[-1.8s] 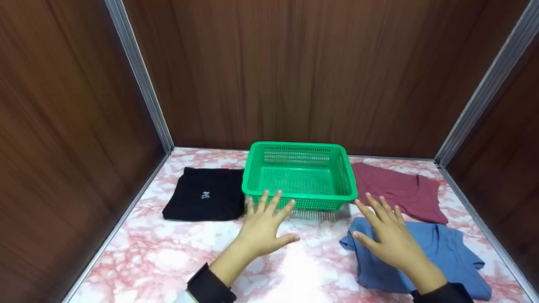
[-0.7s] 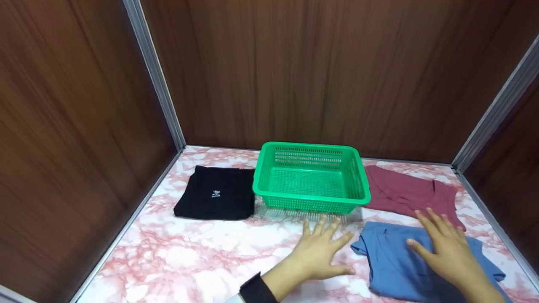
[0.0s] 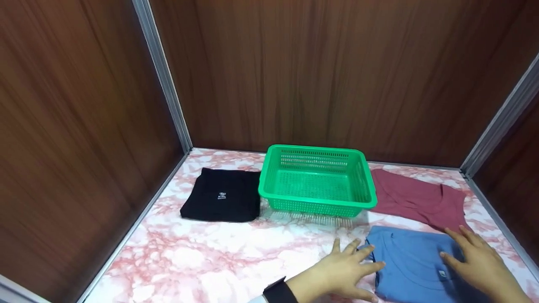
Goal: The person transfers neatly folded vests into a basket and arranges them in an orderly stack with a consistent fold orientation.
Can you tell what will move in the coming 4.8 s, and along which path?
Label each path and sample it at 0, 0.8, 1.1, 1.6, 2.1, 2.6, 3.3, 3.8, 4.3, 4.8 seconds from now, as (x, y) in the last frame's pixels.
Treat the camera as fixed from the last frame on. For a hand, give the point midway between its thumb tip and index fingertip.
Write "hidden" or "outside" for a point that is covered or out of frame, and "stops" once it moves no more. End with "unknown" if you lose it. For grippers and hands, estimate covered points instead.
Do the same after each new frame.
folded blue vest: (434, 266) (433, 266) (432, 265) (432, 266) (424, 269) (409, 269) (390, 268) (374, 265) (362, 264) (348, 263)
left hand: (385, 278) (389, 288) (389, 288) (386, 288) (378, 290) (362, 288) (341, 284) (327, 280) (315, 280) (304, 279)
right hand: (445, 237) (451, 254) (449, 259) (448, 259) (442, 263) (426, 265) (407, 264) (391, 261) (378, 260) (368, 257)

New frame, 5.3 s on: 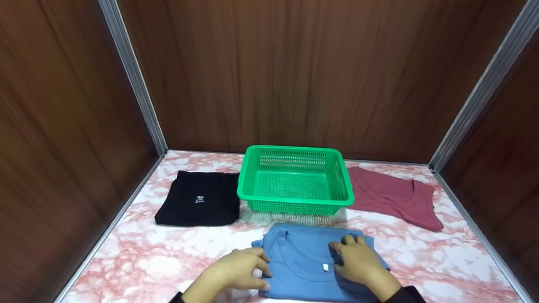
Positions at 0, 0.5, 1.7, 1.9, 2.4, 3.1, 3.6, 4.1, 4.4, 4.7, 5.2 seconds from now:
folded blue vest: (318, 261) (307, 261) (296, 260) stops
left hand: (274, 281) (263, 282) (254, 282) (256, 280) (253, 251) (248, 251) (250, 251) (251, 254) (252, 255) stops
right hand: (336, 253) (325, 252) (313, 251) (314, 251) (323, 242) (353, 243) (350, 253) stops

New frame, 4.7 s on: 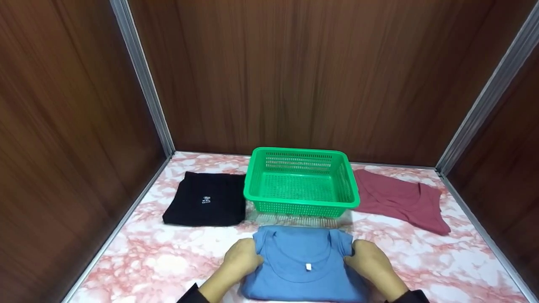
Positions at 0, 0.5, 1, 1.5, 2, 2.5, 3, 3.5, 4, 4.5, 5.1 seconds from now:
folded blue vest: (303, 262) (304, 262) (305, 262) (304, 262) (305, 262) (306, 263) (307, 260) (308, 252) (308, 245) (308, 237) (307, 225)
left hand: (262, 256) (262, 255) (265, 255) (265, 251) (265, 255) (267, 251) (268, 247) (268, 238) (268, 232) (267, 224) (266, 214)
right hand: (353, 255) (354, 256) (353, 255) (354, 256) (357, 253) (355, 252) (356, 250) (357, 241) (358, 233) (357, 224) (357, 214)

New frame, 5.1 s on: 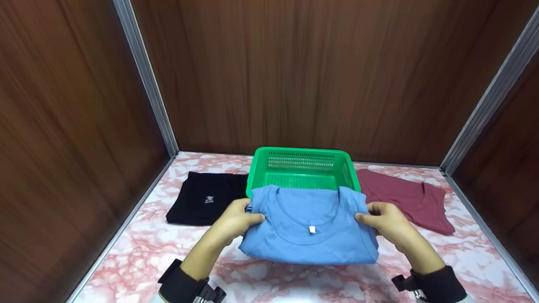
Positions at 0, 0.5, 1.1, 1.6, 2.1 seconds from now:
folded blue vest: (309, 225) (307, 215) (306, 206) (304, 199) (304, 192)
left hand: (268, 213) (268, 203) (266, 195) (267, 187) (267, 181)
right hand: (359, 213) (357, 203) (354, 194) (352, 188) (351, 182)

